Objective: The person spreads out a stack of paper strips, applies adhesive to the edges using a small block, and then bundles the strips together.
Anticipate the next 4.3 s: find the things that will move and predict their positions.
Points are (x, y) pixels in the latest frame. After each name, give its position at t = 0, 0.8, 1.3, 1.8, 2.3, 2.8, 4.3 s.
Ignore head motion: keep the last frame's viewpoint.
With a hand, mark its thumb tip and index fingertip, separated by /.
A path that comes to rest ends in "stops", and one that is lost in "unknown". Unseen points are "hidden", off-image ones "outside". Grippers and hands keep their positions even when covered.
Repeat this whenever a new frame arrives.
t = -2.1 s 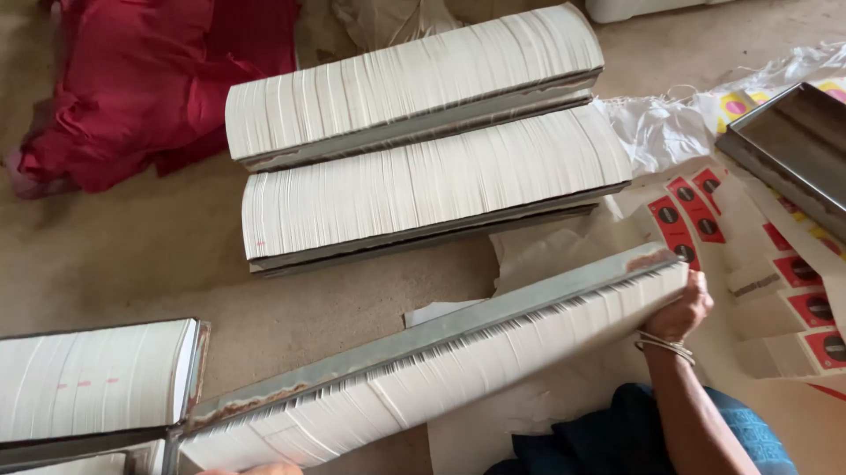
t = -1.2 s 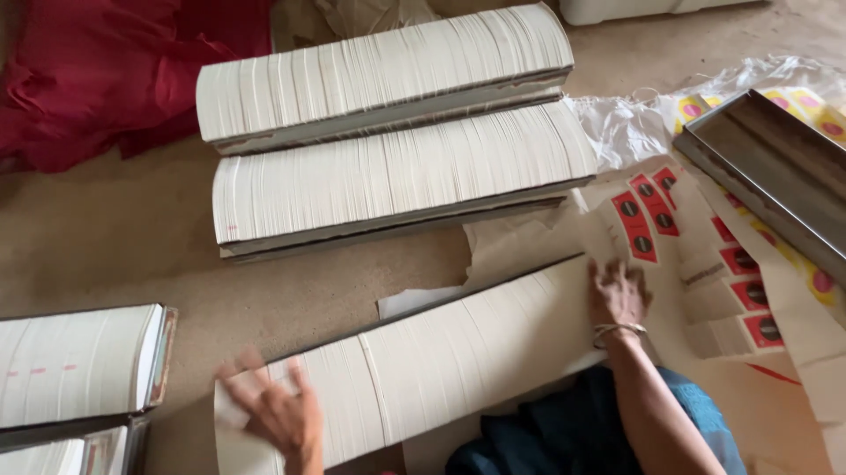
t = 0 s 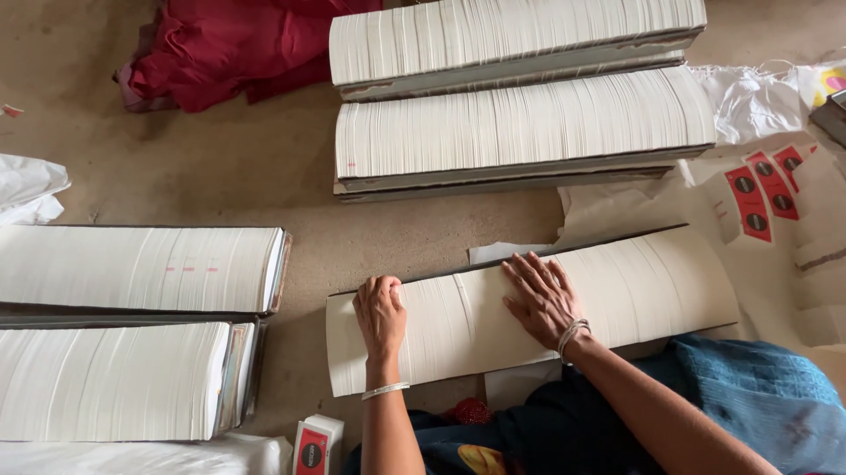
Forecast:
left hand: (394, 288)/(394, 286) (418, 287)/(418, 284) (425, 285)/(418, 287) (436, 282)/(431, 279) (454, 296)/(446, 268) (508, 306)/(494, 267) (677, 315)/(685, 289)
right hand: (507, 299)/(508, 263) (507, 300)/(508, 264) (506, 301)/(508, 264) (506, 300)/(509, 262) (509, 309)/(510, 270) (510, 309)/(512, 266) (734, 226)/(758, 222)

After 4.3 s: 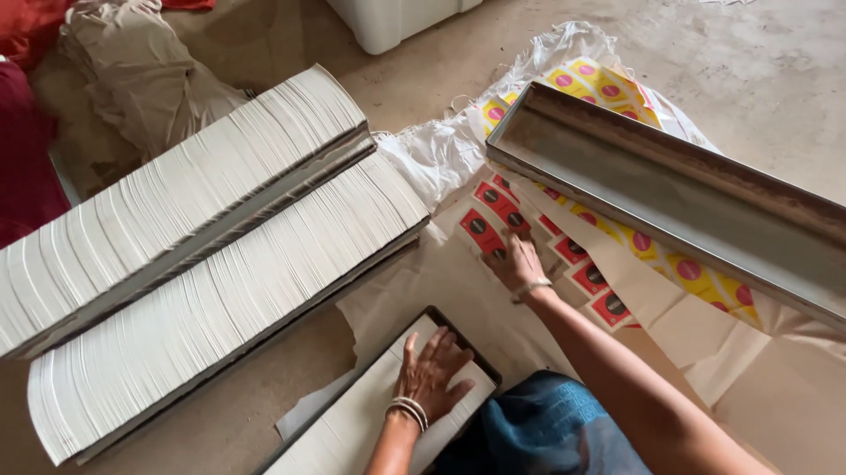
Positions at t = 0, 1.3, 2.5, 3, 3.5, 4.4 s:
small bunch of red printed paper strips: (484, 235) (457, 285) (461, 314) (457, 317) (440, 353) (433, 348)
left hand: (470, 382)/(467, 350) (433, 385)/(429, 360) (434, 383)/(430, 358) (431, 383)/(428, 358) (434, 387)/(428, 354) (423, 378)/(417, 355)
right hand: (485, 259)/(501, 245) (465, 301)/(474, 282) (465, 321)/(462, 299) (439, 310)/(448, 292) (397, 333)/(405, 324) (420, 353)/(443, 350)

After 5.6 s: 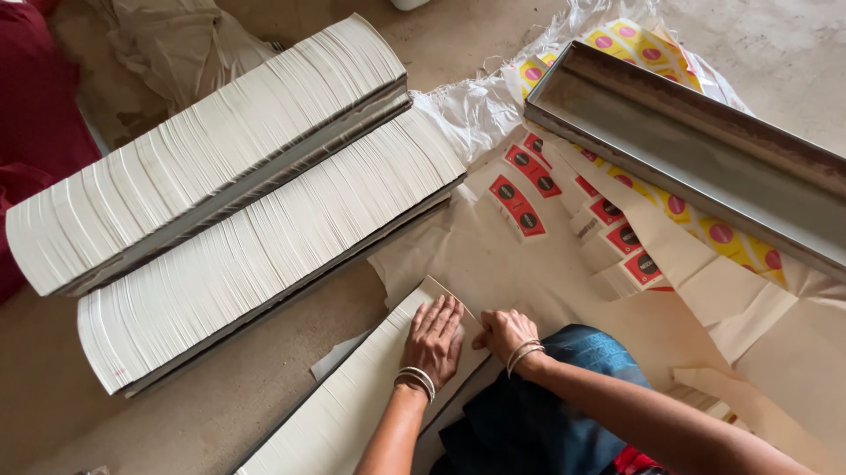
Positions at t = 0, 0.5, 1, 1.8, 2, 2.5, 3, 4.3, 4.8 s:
small block bound with yellow and red bands: (701, 400) (701, 400) (682, 354) (460, 273) (510, 311) (506, 277) (544, 293) (551, 297) (551, 297)
left hand: (457, 331)/(458, 302) (459, 392)/(451, 339) (432, 433)/(404, 377) (436, 429)/(403, 379) (435, 429)/(404, 381) (438, 429)/(404, 385) (429, 305)/(414, 289) (424, 278)/(417, 277) (421, 274)/(416, 281)
right hand: (472, 342)/(491, 331) (674, 409)/(659, 354) (697, 390)/(686, 314) (452, 290)/(457, 245) (493, 296)/(507, 247) (491, 296)/(519, 250) (532, 310)/(537, 264) (478, 378)/(464, 345) (479, 378)/(466, 344)

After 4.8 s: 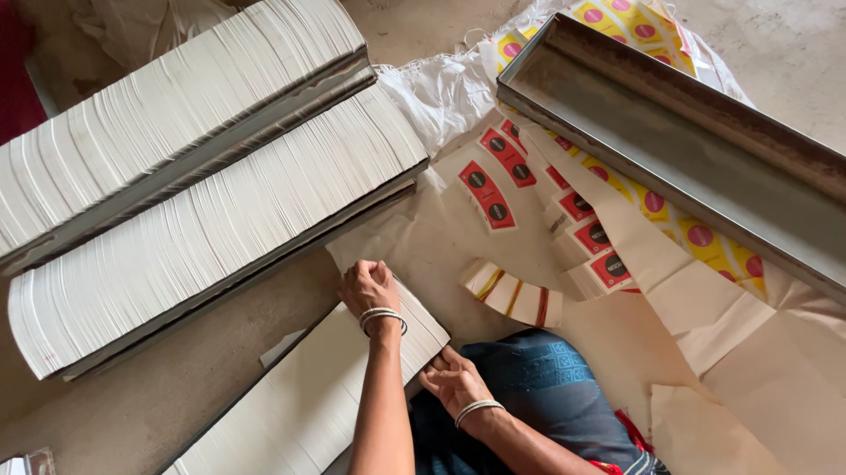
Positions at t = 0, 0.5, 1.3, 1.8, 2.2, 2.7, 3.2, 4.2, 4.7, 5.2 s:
small block bound with yellow and red bands: (513, 294) (513, 294) (511, 301) (522, 294) (522, 294) (522, 294) (559, 300) (554, 342) stops
left hand: (382, 263)/(376, 270) (409, 299)/(377, 269) (432, 347)/(432, 311) (382, 277)/(363, 255) (379, 254)/(369, 255) (390, 288)/(388, 254) (434, 315)/(421, 300) (416, 280)/(407, 285) (424, 302)/(417, 291) (424, 303)/(418, 290)
right hand: (430, 378)/(422, 339) (448, 361)/(454, 342) (488, 317)/(483, 268) (463, 336)/(465, 314) (441, 346)/(439, 339) (468, 343)/(468, 317) (571, 332)/(564, 274) (453, 328)/(451, 314) (489, 206)/(518, 185) (490, 204)/(514, 176)

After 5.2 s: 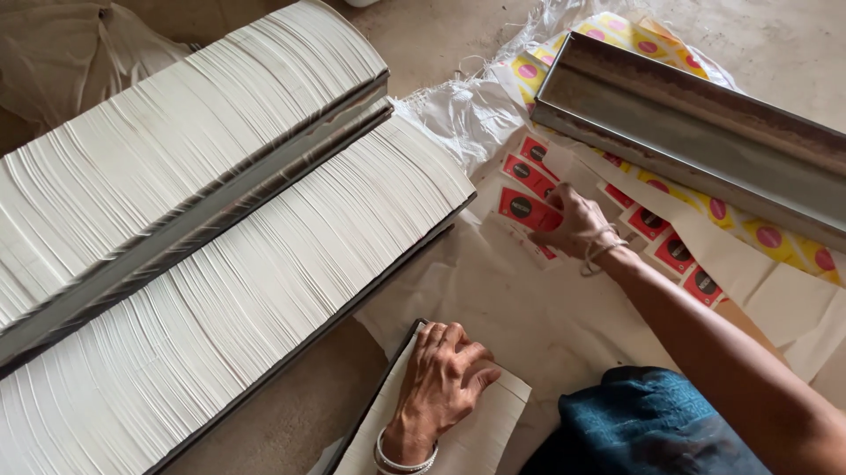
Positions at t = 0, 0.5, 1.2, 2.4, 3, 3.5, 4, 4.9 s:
thin bunch of red printed paper strips: (533, 212) (526, 287) (500, 290) (503, 332) (490, 340) (490, 352) (463, 351) (467, 356)
left hand: (498, 374)/(485, 357) (492, 371)/(481, 360) (516, 378)/(489, 375) (512, 367)/(498, 367) (404, 317)/(409, 321) (394, 321)/(406, 328) (423, 317)/(408, 323) (437, 318)/(414, 329)
right hand: (531, 239)/(550, 205) (522, 291)/(513, 274) (524, 314)/(508, 302) (452, 316)/(463, 313) (430, 323)/(447, 327) (417, 328)/(430, 329) (484, 370)/(501, 364) (501, 383)/(491, 382)

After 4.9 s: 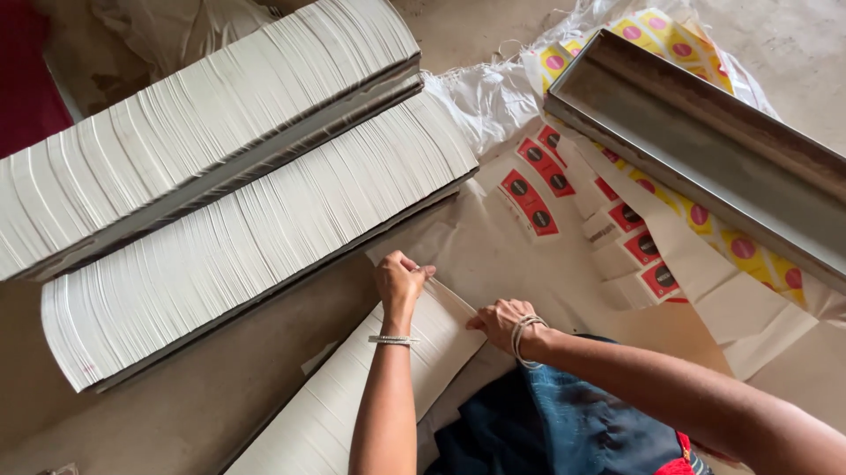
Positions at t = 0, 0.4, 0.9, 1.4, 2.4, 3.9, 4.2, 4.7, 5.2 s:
small block bound with yellow and red bands: (703, 414) (703, 414) (703, 414) (708, 377) (505, 324) (373, 313) (371, 349) (321, 358) (289, 389)
left hand: (435, 267)/(414, 272) (427, 268)/(410, 266) (518, 474)/(518, 448) (467, 454)/(460, 423) (417, 436)/(403, 376) outside outside outside outside
right hand: (476, 326)/(470, 325) (469, 331)/(478, 330) (675, 447)/(652, 401) (717, 399)/(726, 340) (496, 343)/(497, 293) (382, 366)/(360, 318) (374, 384)/(353, 345) (339, 391)/(309, 361) (314, 426)/(277, 390)

